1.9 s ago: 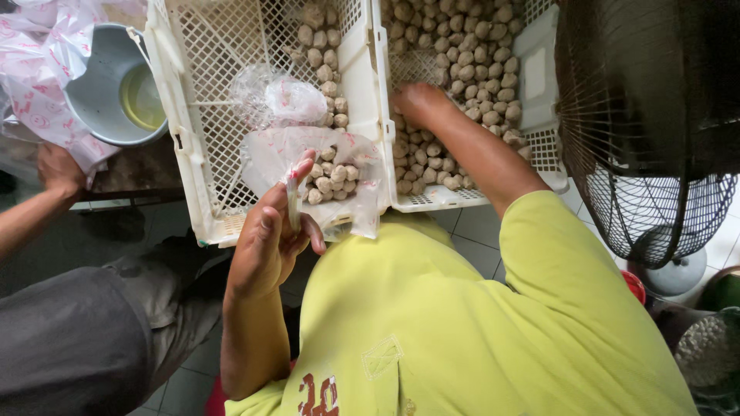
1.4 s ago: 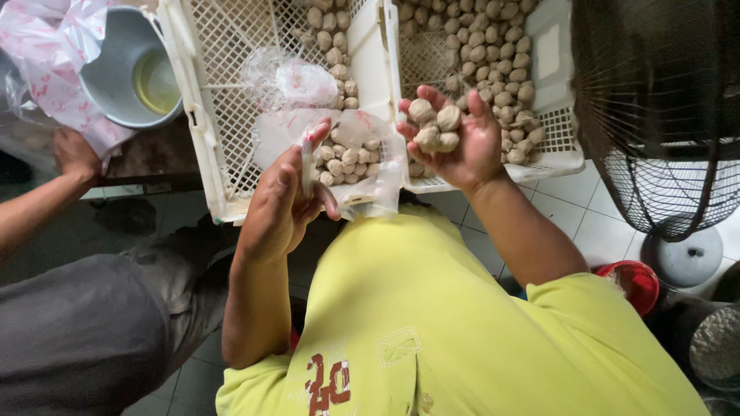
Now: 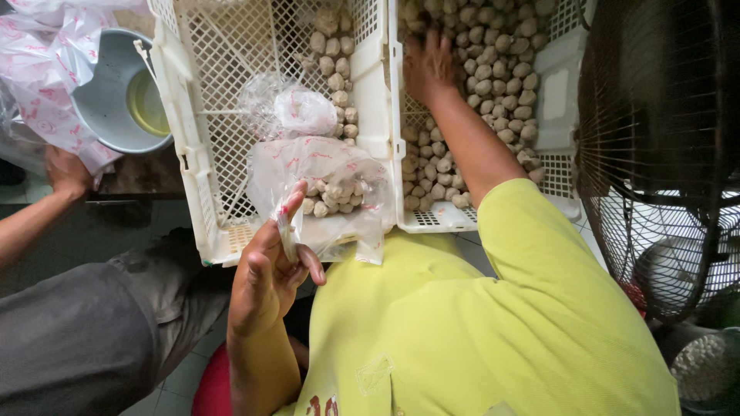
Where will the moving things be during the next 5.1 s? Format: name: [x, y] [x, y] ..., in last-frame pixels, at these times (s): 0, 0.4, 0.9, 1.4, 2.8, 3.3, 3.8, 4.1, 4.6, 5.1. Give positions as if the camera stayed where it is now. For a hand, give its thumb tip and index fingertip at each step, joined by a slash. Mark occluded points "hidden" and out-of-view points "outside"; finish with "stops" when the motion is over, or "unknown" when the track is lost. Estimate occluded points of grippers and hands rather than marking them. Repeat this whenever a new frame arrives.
left hand: [246, 260]/[295, 196] [256, 259]/[301, 197] [255, 258]/[299, 200] [263, 238]/[308, 183] [236, 263]/[289, 200] [242, 266]/[292, 200] [245, 262]/[297, 200] [251, 261]/[298, 200] [257, 252]/[303, 194] [266, 240]/[313, 185]
right hand: [404, 59]/[405, 31] [426, 75]/[416, 61] [407, 70]/[402, 44] [456, 66]/[441, 60] [424, 41]/[432, 4] [429, 45]/[432, 38] [406, 92]/[411, 50] [402, 92]/[402, 55] [417, 97]/[414, 74] [478, 117]/[444, 112]

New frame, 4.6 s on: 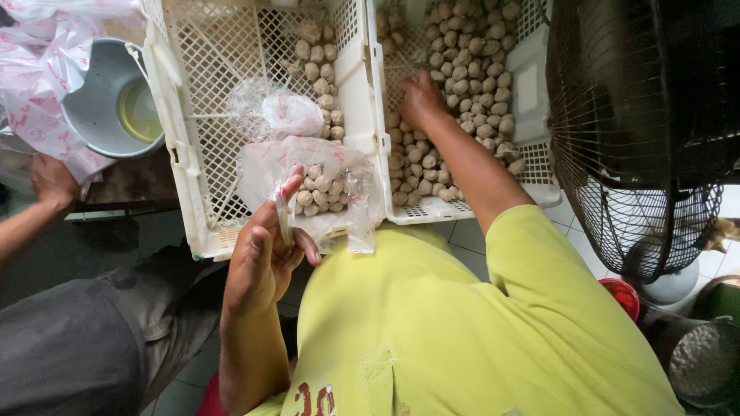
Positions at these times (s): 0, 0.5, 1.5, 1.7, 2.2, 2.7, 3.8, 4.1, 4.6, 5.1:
clear plastic bag of meatballs: [309, 191] [313, 191] [302, 193] [308, 193] [311, 182] [313, 180] [305, 188] [303, 188] [310, 173] [310, 175]
left hand: [250, 231]/[294, 182] [259, 217]/[303, 171] [237, 229]/[295, 175] [225, 240]/[285, 184] [232, 244]/[286, 185] [238, 235]/[288, 179] [250, 235]/[297, 178] [230, 249]/[283, 186] [229, 243]/[274, 188] [233, 242]/[278, 189]
right hand: [400, 100]/[395, 79] [458, 110]/[425, 107] [330, 190]/[320, 176] [422, 84]/[421, 78] [403, 70]/[416, 39] [401, 83]/[394, 61] [298, 188]/[289, 180] [372, 132]/[364, 130] [367, 37]/outside [379, 67]/[376, 45]

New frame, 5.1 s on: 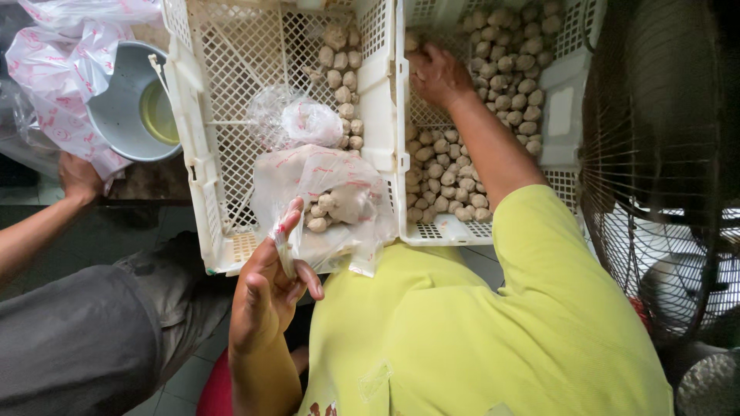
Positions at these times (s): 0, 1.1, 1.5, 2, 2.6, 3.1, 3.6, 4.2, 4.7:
clear plastic bag of meatballs: [324, 205] [328, 225] [327, 223] [319, 226] [311, 223] [302, 215] [290, 227] [282, 227] [293, 219]
handful of meatballs: hidden hidden [446, 95] [435, 167] [457, 185] hidden hidden [360, 225] [315, 232]
left hand: [242, 278]/[292, 213] [264, 268]/[315, 210] [261, 267]/[311, 208] [262, 259]/[317, 203] [247, 262]/[303, 202] [221, 265]/[279, 205] [228, 262]/[287, 201] [245, 257]/[302, 196] [253, 263]/[309, 202]
right hand: [405, 75]/[403, 50] [404, 117]/[399, 94] [433, 82]/[429, 71] [491, 152]/[446, 135] [459, 185]/[451, 175] [375, 216]/[378, 215] [373, 209]/[377, 208] [370, 211]/[339, 196] [325, 195]/[285, 210]

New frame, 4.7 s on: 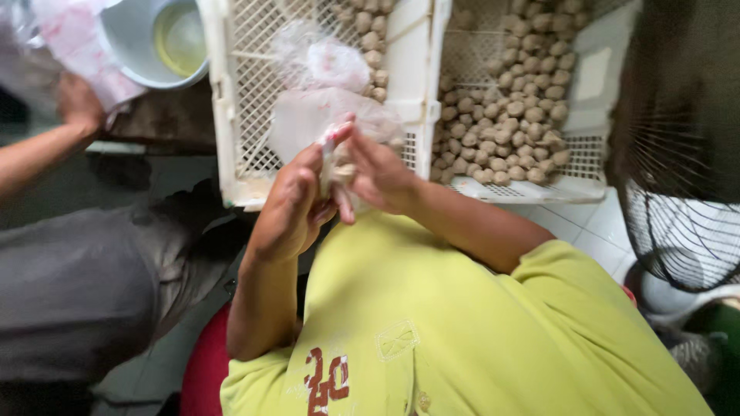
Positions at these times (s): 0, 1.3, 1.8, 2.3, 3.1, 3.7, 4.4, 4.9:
clear plastic bag of meatballs: [333, 141] [354, 138] [355, 142] [358, 142] [345, 144] [316, 156] [344, 141] [328, 135]
handful of meatballs: hidden [502, 33] [511, 88] [527, 89] [423, 165] [353, 158] hidden hidden
left hand: [295, 176]/[345, 132] [272, 182]/[323, 133] [284, 169]/[335, 127] [286, 173]/[336, 128] [302, 163]/[352, 120] [277, 172]/[340, 130] [369, 196]/[359, 127] [395, 139]/[395, 118]
right hand: [360, 127]/[317, 141] [499, 8]/outside [544, 70]/[523, 52] [513, 87]/[534, 69] [472, 121]/[401, 125] [392, 114]/[340, 112] [420, 168]/[419, 166] [436, 189]/[444, 168]

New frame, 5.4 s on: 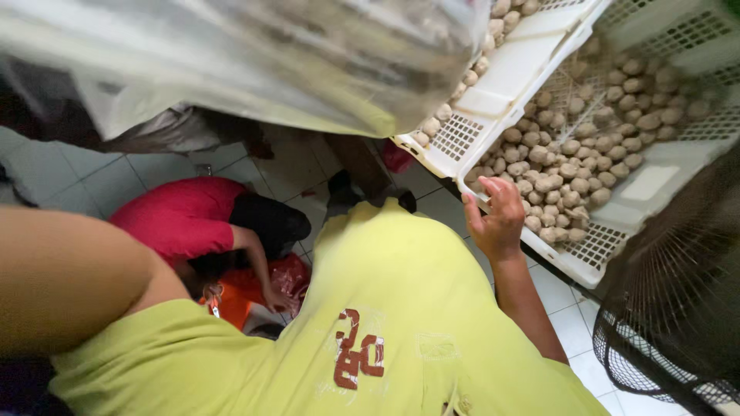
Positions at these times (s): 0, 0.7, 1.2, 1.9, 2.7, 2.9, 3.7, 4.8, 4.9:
clear plastic bag of meatballs: [348, 124] [295, 167] [297, 98] hidden hidden hidden hidden hidden hidden
right hand: [467, 193]/[481, 179] [482, 196]/[498, 186] [477, 206]/[506, 200] [469, 210]/[500, 207] [537, 217]/[570, 204] [535, 192]/[557, 182] [540, 203]/[549, 200] [469, 81]/[484, 47] outside

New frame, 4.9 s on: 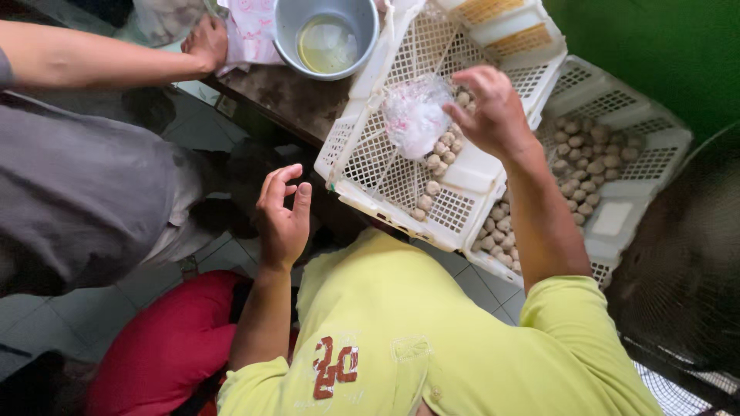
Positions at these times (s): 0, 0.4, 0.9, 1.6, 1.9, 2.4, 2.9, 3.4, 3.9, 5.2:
empty plastic bag with red print: hidden hidden hidden outside outside [271, 144] [427, 212] [433, 176] [447, 185] [446, 161]
left hand: [307, 184]/[300, 169] [273, 222]/[271, 213] [247, 138]/[239, 123] outside unknown
right hand: [440, 109]/[450, 83] [341, 51]/[333, 51] [320, 54]/[304, 49] [509, 206]/[524, 192] [516, 246]/[513, 230] [490, 227]/[495, 202] [474, 215]/[524, 148] [457, 190]/[477, 158] [500, 186]/[506, 186] [496, 166]/[484, 129]

